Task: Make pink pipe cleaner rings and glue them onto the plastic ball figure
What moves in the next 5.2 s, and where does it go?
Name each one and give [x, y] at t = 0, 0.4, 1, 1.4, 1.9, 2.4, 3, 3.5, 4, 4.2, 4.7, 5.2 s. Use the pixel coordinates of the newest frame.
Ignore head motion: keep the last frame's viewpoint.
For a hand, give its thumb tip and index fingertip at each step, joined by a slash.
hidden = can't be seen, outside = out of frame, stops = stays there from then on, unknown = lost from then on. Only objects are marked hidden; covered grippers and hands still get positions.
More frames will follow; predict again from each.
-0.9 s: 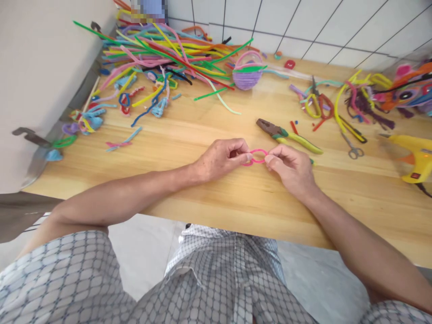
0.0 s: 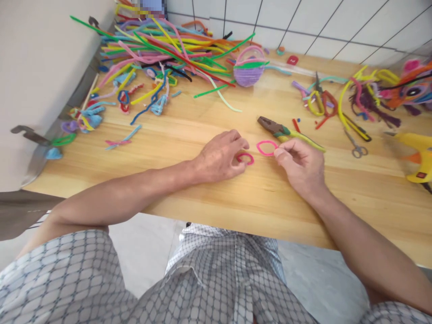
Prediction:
pink pipe cleaner ring: [267, 148] [258, 156] [259, 152] [255, 152] [255, 155] [258, 152] stops
pink pipe cleaner ring: [245, 158] [246, 157] [253, 150] [253, 153] [253, 156] [256, 154] stops
left hand: [243, 161]/[245, 153] [242, 157]/[243, 158] [254, 154]/[256, 146] [254, 157]/[260, 152] [255, 162]/[262, 157] [254, 157]/[259, 156] [252, 155]/[254, 159] [256, 159]/[260, 160] [258, 157]/[261, 158] [256, 157]/[262, 158] [262, 162]/[260, 158] [256, 164]/[257, 149]
right hand: [271, 148]/[277, 158] [262, 156]/[268, 163] [262, 153]/[270, 161] [260, 154]/[266, 162] [256, 156]/[265, 157] [258, 154]/[266, 158] [259, 158]/[256, 147] stops

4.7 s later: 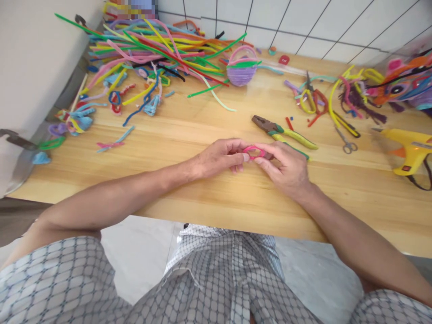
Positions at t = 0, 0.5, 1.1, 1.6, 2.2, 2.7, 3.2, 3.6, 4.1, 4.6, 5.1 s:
left hand: [257, 160]/[255, 156] [251, 163]/[251, 148] [251, 160]/[253, 148] [251, 160]/[256, 146] [251, 157]/[254, 147] stops

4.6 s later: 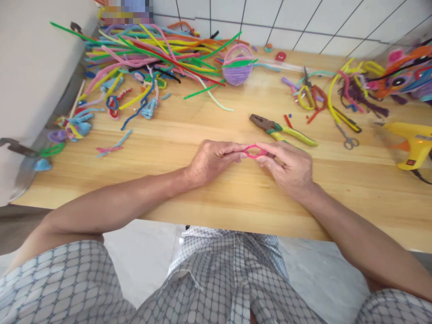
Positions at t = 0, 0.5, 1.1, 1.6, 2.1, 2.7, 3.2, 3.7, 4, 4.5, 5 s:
pink pipe cleaner ring: [255, 151] [255, 151] [256, 150] [259, 153] [257, 152] [246, 154] [245, 153] [244, 152] [245, 153] [257, 150] [250, 156]
pink pipe cleaner ring: [255, 152] [255, 152] [257, 151] [262, 155] [258, 156] [245, 156] [240, 153] [239, 151] [240, 153] [253, 152] [247, 159]
left hand: [248, 157]/[251, 148] [247, 157]/[251, 149] [248, 156]/[252, 148] [251, 158]/[258, 154] [248, 159]/[254, 153] [235, 156]/[240, 147] [244, 160]/[241, 143] [248, 159]/[241, 151] [245, 156]/[241, 152] [255, 131]/[254, 129] [241, 86]/[237, 60]
right hand: [256, 156]/[250, 146] [256, 156]/[249, 146] [256, 156]/[253, 143] [262, 158]/[255, 147] [260, 158]/[252, 147] [251, 158]/[246, 152] [256, 152]/[245, 145] [256, 151]/[246, 145] [254, 154]/[247, 148] [261, 150]/[259, 155] [259, 158]/[253, 156]

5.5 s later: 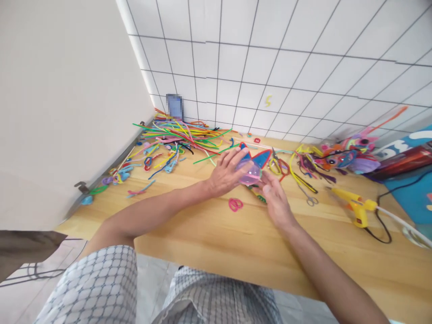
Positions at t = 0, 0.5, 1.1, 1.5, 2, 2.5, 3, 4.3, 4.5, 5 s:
pink pipe cleaner ring: [238, 203] [238, 203] [235, 205] [249, 198] [226, 181] [227, 182] [228, 182] [231, 184] stops
plastic ball figure with blue ears: [250, 169] [250, 180] [228, 178] [227, 177] [228, 177] [231, 178] [232, 177] [233, 179] stops
left hand: [244, 177]/[252, 165] [253, 198]/[247, 167] [236, 189]/[230, 171] [234, 189]/[229, 173] [234, 193]/[231, 173] [226, 183]/[234, 169] [229, 181]/[235, 168] [229, 182]/[234, 170] stops
right hand: [263, 185]/[259, 173] [252, 187]/[251, 175] [238, 209]/[239, 205] [251, 197]/[252, 197] [233, 180]/[234, 176] [235, 179]/[234, 178] [236, 179]/[235, 178] [238, 185]/[236, 180] stops

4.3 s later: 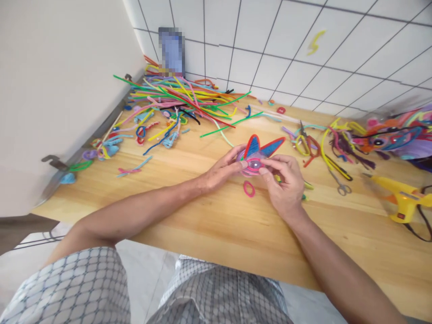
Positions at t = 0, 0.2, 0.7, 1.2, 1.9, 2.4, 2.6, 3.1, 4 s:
pink pipe cleaner ring: [254, 166] [254, 166] [254, 167] [254, 167] [254, 165] [255, 169] [256, 167] [256, 169] [256, 181]
left hand: [250, 163]/[254, 147] [250, 164]/[256, 149] [249, 165]/[254, 150] [249, 165]/[253, 151] [249, 165]/[252, 148] [252, 166]/[255, 150] [252, 168]/[254, 148] [253, 170]/[254, 149] [254, 172]/[249, 143]
right hand: [260, 168]/[258, 161] [261, 169]/[259, 163] [261, 170]/[259, 164] [260, 169]/[259, 164] [260, 169]/[258, 162] [261, 171]/[261, 164] [260, 170]/[261, 165] [263, 168]/[265, 171] [257, 180]/[264, 182]

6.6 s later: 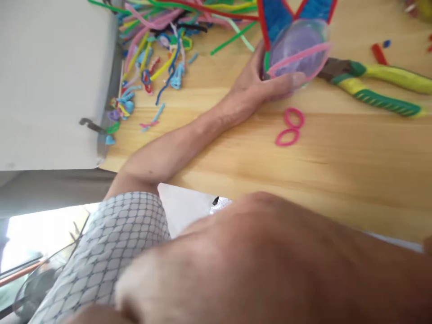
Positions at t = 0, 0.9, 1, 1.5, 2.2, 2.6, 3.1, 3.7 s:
plastic ball figure with blue ears: [297, 50] [294, 56] [293, 54] [282, 53] [298, 64] [292, 64] [296, 72] [301, 71]
left hand: [288, 74]/[290, 37] [310, 89]/[293, 44] [308, 86]/[290, 43] [301, 76]/[281, 42] [304, 94]/[312, 48] [295, 94]/[298, 39] [295, 99]/[304, 43] [297, 101]/[312, 39]

